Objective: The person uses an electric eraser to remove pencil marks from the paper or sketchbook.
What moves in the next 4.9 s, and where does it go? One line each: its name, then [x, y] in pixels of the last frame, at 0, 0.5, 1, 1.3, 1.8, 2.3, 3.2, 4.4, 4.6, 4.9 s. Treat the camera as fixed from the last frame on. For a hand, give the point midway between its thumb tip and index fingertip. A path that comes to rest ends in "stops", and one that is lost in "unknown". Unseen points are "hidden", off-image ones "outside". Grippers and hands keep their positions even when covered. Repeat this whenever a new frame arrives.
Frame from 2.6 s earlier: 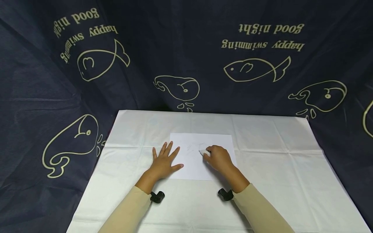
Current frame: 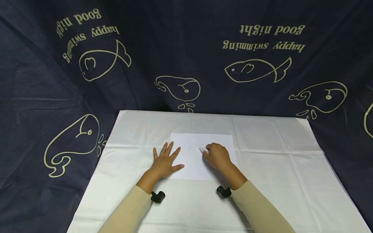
white electric eraser: [204, 150] [206, 151] [205, 150] [206, 150] [206, 150] [206, 149] [207, 148] [207, 147] [208, 146] [211, 146]
right hand: [208, 151] [209, 151] [210, 151] [210, 150] [210, 150] [209, 149] [210, 149] [210, 147] [212, 146] [214, 146]

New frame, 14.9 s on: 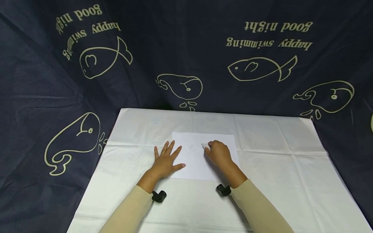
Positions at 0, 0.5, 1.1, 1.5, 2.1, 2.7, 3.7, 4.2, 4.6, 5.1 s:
white electric eraser: [206, 146] [205, 146] [204, 145] [204, 146] [203, 149] [201, 152] stops
right hand: [210, 147] [210, 147] [209, 147] [209, 148] [207, 150] [205, 153] stops

